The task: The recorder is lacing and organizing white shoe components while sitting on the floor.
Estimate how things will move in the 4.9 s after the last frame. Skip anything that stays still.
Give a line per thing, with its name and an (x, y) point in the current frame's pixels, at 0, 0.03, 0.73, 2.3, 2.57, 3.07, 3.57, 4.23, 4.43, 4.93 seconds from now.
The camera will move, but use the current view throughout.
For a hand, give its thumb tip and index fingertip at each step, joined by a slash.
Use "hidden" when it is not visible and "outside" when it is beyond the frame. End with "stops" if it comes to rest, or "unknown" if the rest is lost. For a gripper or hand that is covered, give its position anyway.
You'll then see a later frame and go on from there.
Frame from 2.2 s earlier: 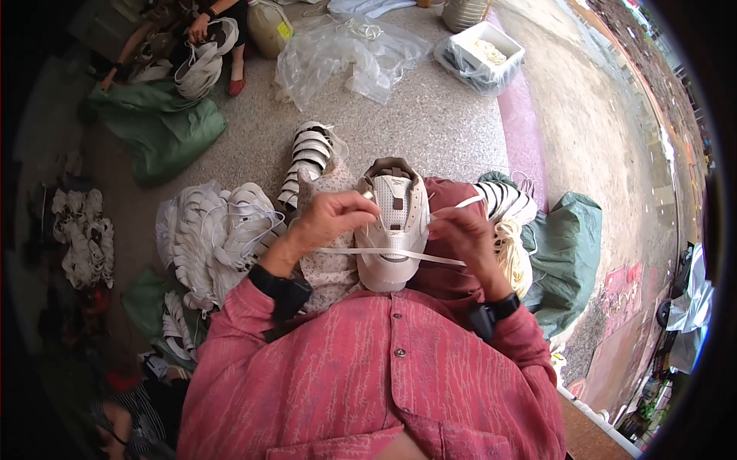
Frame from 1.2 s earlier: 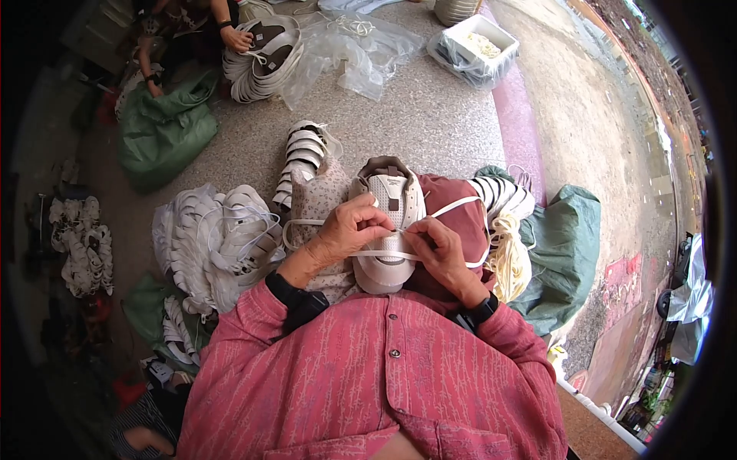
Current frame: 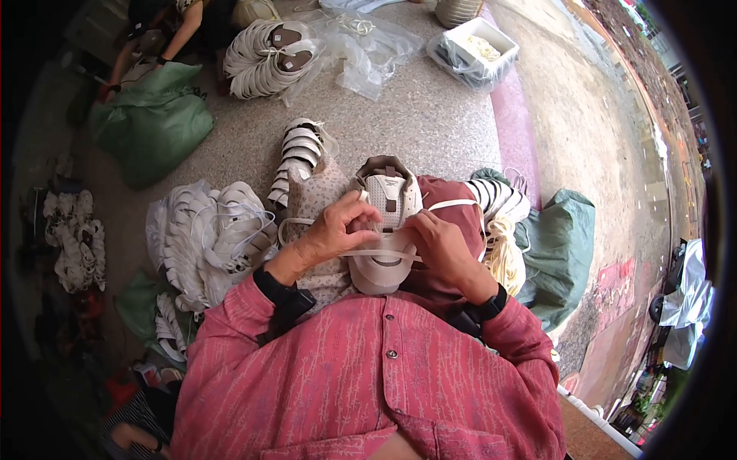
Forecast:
flat white shoelace: (383, 252) (383, 252) (379, 251) (375, 249) (372, 244) (385, 229) (392, 228) (378, 230) (382, 230) (391, 231)
left hand: (377, 238)/(378, 223) (377, 238)/(378, 222) (375, 234)/(375, 223) (380, 221)/(380, 219) (291, 210)/(294, 210) (164, 243)/(170, 237) (139, 273)/(140, 278) (114, 248)/(117, 238) (145, 214)/(147, 212) (201, 193)/(206, 191)
right hand: (409, 238)/(408, 227) (409, 238)/(408, 227) (390, 234)/(393, 226) (396, 238)/(397, 222) (425, 241)/(433, 235) (585, 242)/(579, 255) (576, 263)/(574, 258) (482, 216)/(477, 217) (549, 236)/(551, 248) (576, 302)/(572, 301)

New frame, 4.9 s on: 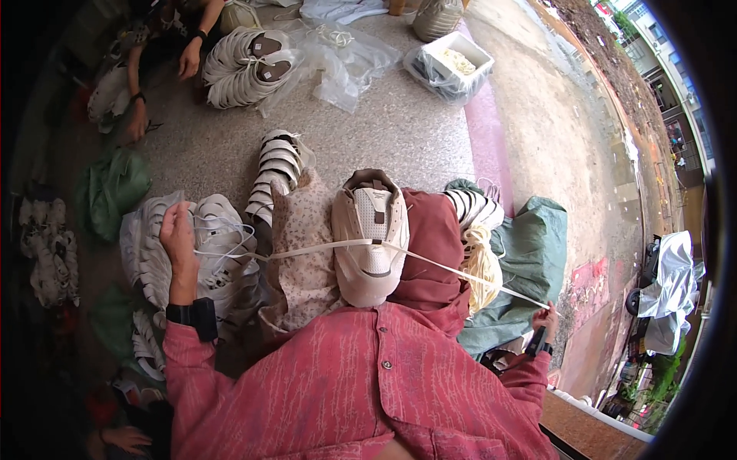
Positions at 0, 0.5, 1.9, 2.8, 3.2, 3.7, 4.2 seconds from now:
left hand: (181, 205)/(186, 203) (208, 210)/(212, 210) (377, 237)/(381, 233) (376, 218)/(377, 214) (352, 252)/(348, 254) (354, 248)/(345, 248) (355, 241)/(348, 233)
right hand: (553, 302)/(549, 301) (500, 235)/(494, 228) (391, 253)/(390, 234) (385, 243)/(392, 233) (383, 247)/(381, 240) (380, 246)/(375, 240) (377, 247)/(375, 240)

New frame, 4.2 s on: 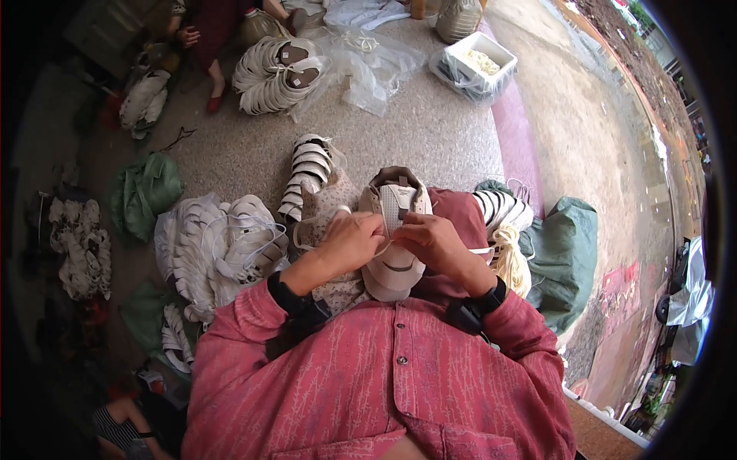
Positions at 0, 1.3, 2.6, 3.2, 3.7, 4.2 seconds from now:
flat white shoelace: (388, 240) (389, 245) (395, 237) (399, 234) (413, 244) (489, 160)
left hand: (380, 237)/(373, 229) (382, 243)/(374, 235) (397, 235)/(391, 234) (400, 248)/(401, 237) (406, 308)/(421, 287) (413, 307)/(425, 284)
right hand: (401, 243)/(399, 236) (392, 238)/(386, 234) (403, 227)/(400, 224) (407, 216)/(403, 219) (516, 92)/(501, 91) unknown

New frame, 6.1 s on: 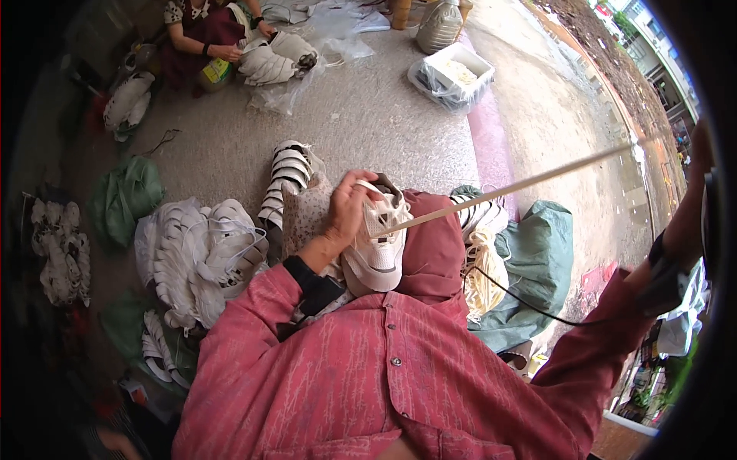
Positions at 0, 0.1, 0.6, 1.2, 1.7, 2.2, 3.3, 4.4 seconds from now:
flat white shoelace: (432, 216) (412, 225) (372, 237) (393, 240) (392, 238) (391, 236) (351, 222) (379, 231)
left hand: (368, 188)/(374, 180) (331, 179)/(338, 171) (218, 257)/(210, 240) (381, 242)/(377, 233) (392, 229)/(391, 221) (389, 233)/(392, 228) (232, 130)/(227, 130) (367, 224)/(364, 213)
right hand: (700, 152)/(698, 143) (680, 170)/(679, 162) (489, 203)/(486, 201) (419, 237)/(417, 241) (405, 238)/(402, 243) (404, 236)/(404, 232) (392, 224)/(397, 220) (412, 229)/(412, 237)

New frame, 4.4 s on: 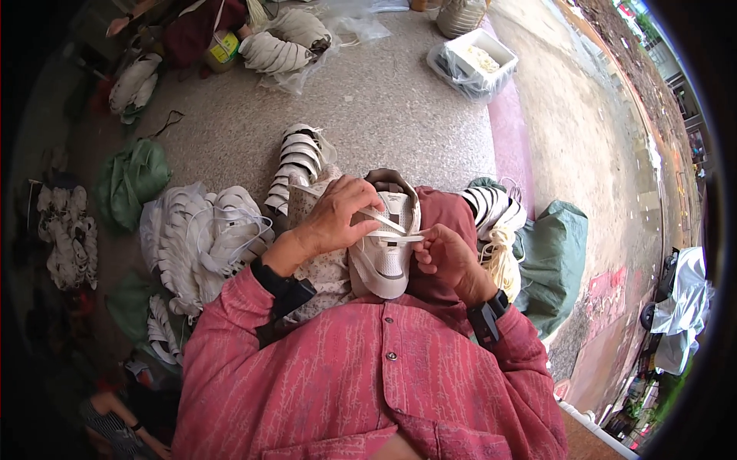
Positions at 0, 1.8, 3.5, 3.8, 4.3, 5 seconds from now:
left hand: (377, 226)/(375, 213) (386, 251)/(384, 239) (177, 234)/(182, 229) (135, 238)/(140, 226) (332, 217)/(336, 217) (367, 241)/(359, 246)
right hand: (424, 231)/(425, 240) (400, 214)/(403, 208) (565, 253)/(560, 258) (475, 249)/(473, 237) (378, 285)/(384, 276) (376, 284)/(381, 275)

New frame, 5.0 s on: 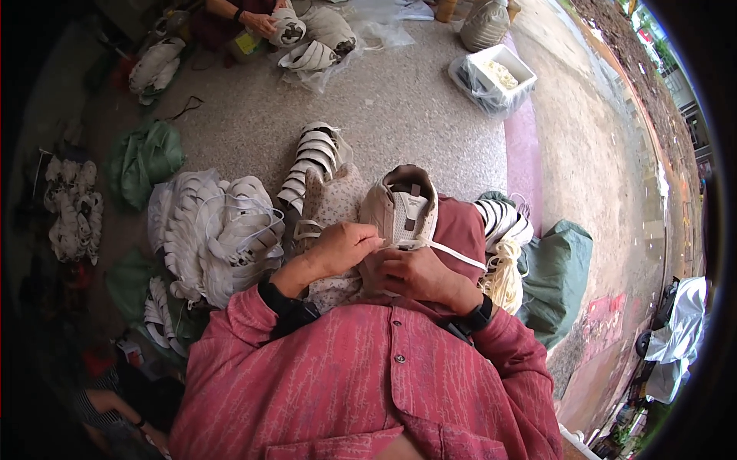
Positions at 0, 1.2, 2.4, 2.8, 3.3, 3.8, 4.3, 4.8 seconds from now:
flat white shoelace: (398, 244) (399, 244) (415, 231) (431, 232) (433, 230) (445, 236) (402, 229) (416, 237)
left hand: (380, 241)/(371, 245) (379, 242)/(386, 232) (394, 245)/(390, 239) (395, 245)/(396, 240) (437, 195)/(447, 184) (434, 235)/(432, 232) (258, 195)/(265, 207) (416, 225)/(418, 217)
right hand: (385, 284)/(390, 275) (389, 287)/(394, 281) (505, 165)/(495, 162) (619, 193)/(620, 190) (620, 217)/(620, 200) (625, 246)/(627, 233) (487, 220)/(482, 213) (432, 244)/(432, 247)

